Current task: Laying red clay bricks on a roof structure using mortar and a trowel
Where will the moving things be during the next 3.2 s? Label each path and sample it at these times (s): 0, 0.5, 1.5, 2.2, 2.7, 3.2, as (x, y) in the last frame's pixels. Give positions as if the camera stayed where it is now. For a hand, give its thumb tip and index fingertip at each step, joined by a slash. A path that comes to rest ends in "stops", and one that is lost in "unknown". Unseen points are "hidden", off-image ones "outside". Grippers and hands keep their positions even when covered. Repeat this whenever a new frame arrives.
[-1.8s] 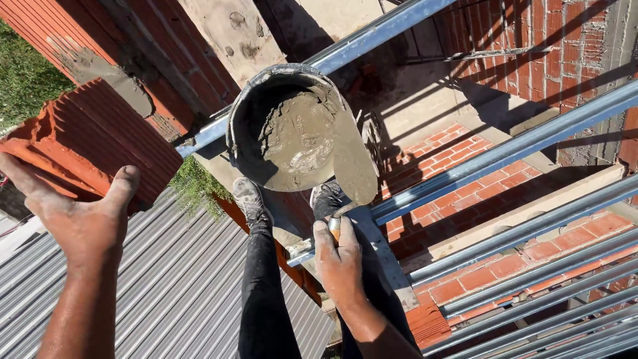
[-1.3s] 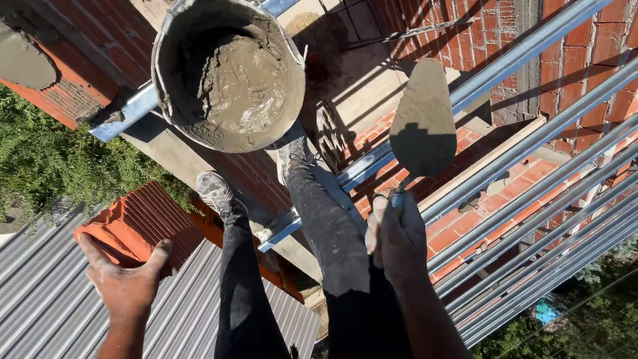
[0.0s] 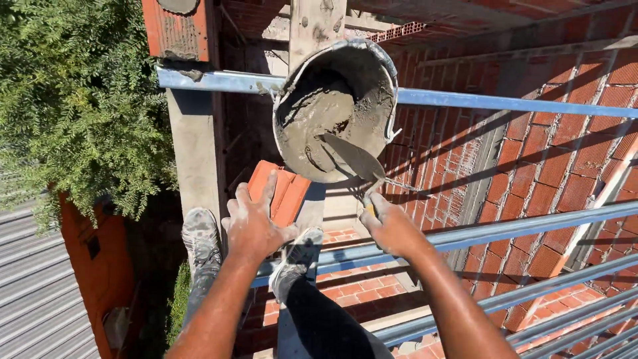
broken red clay brick piece: (278, 194) (283, 188) (280, 186) (234, 274) (243, 269) (251, 264)
trowel with wooden handle: (357, 168) (324, 147) (326, 147) (259, 181) (212, 125) (301, 176)
left hand: (300, 230)/(272, 175) (298, 224)/(276, 168) (298, 224)/(272, 169) (261, 292)/(213, 267) unknown
right hand: (363, 214)/(371, 200) (327, 162)/(328, 163) (317, 162)/(321, 162) (268, 222)/(270, 221) (198, 159)/(207, 156) (283, 232)/(292, 239)

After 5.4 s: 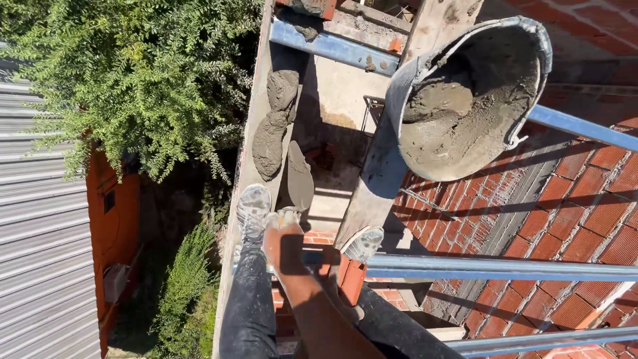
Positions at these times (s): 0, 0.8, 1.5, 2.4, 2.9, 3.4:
broken red clay brick piece: hidden (381, 252) (413, 314) (358, 277) (363, 278) (355, 302)
trowel with wooden handle: (296, 182) (475, 144) stops
mortar bucket: (471, 100) (471, 100) (434, 104) (413, 137) (412, 210) (382, 209)
right hand: (277, 232)/(275, 231) (452, 238)/(440, 246) (403, 302)/(436, 313) (343, 266)/(379, 288) (345, 271)/(377, 290) (336, 300)/(373, 311)

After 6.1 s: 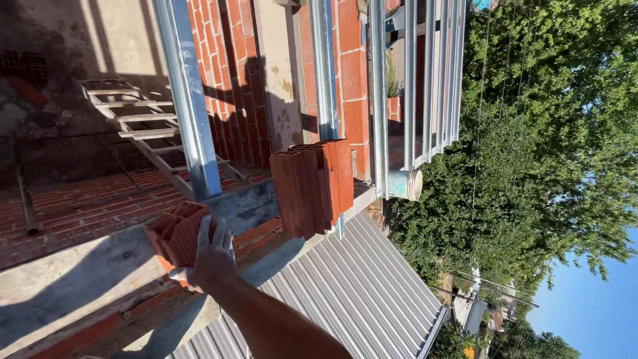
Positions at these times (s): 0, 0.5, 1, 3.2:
broken red clay brick piece: (180, 237) (187, 233) (191, 227) hidden
whole red clay brick: (341, 177) (341, 177) (341, 177) (397, 205)
right hand: (168, 274)/(208, 218) (172, 269)/(208, 215) (211, 247)/(209, 211) (401, 216)/(402, 195)

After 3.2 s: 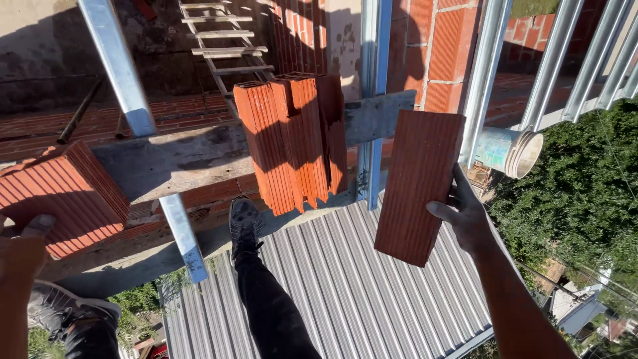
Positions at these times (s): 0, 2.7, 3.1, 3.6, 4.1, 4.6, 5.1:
whole red clay brick: (419, 186) hidden hidden hidden hidden hidden outside
right hand: (426, 205)/(445, 168) outside unknown

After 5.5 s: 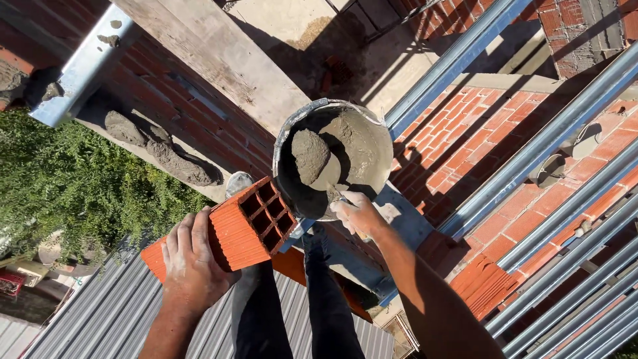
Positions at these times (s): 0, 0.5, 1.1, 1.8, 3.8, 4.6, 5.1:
trowel with wooden handle: (321, 168) (314, 204) (320, 177) (344, 206) (284, 225) (244, 179) (217, 207)
whole red clay brick: (221, 233) (228, 203) (226, 227) (206, 211) (131, 150) (128, 155) (122, 153)
left hand: (243, 273)/(203, 210) (243, 242)/(209, 180) (232, 265)/(196, 212) (228, 251)/(176, 193) (158, 140)/(77, 153) (174, 160)/(99, 154) (189, 188)/(127, 154)
right hand: (333, 205)/(343, 211) (323, 275)/(330, 244) (330, 199)/(336, 204) (338, 253)/(334, 240) (292, 282)/(281, 272) (231, 220)/(238, 219) (194, 204)/(185, 193)

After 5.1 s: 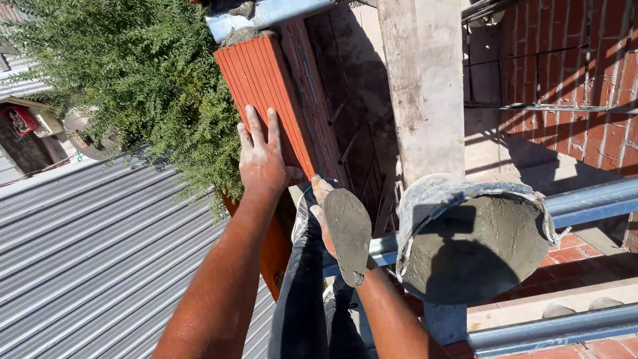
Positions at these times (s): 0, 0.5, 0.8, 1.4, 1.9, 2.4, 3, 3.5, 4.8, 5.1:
trowel with wooden handle: (346, 229) (342, 228) (353, 210) (331, 132) (319, 67) (305, 44) (355, 138) (343, 123) (267, 182) (272, 160)
whole red clay brick: (264, 105) (266, 106) (267, 104) (273, 106) (277, 109) (272, 106) (276, 112) (293, 102) (295, 107) (295, 107)
left hand: (297, 173)/(270, 109) (301, 175)/(272, 110) (295, 184)/(272, 117) (299, 180)/(273, 116) (294, 175)/(275, 118) (293, 166)/(283, 129) (294, 142)/(242, 124) (294, 159)/(268, 149) (278, 206)/(284, 212) (277, 179)/(283, 178)
right hand: (323, 211)/(318, 191) (329, 200)/(324, 189) (339, 196)/(334, 189) (330, 155)/(340, 157) (325, 72)/(328, 92) (288, 123)/(302, 105) (316, 195)/(334, 182) (338, 201)/(347, 173) (325, 287)/(330, 290) (322, 288)/(325, 292)

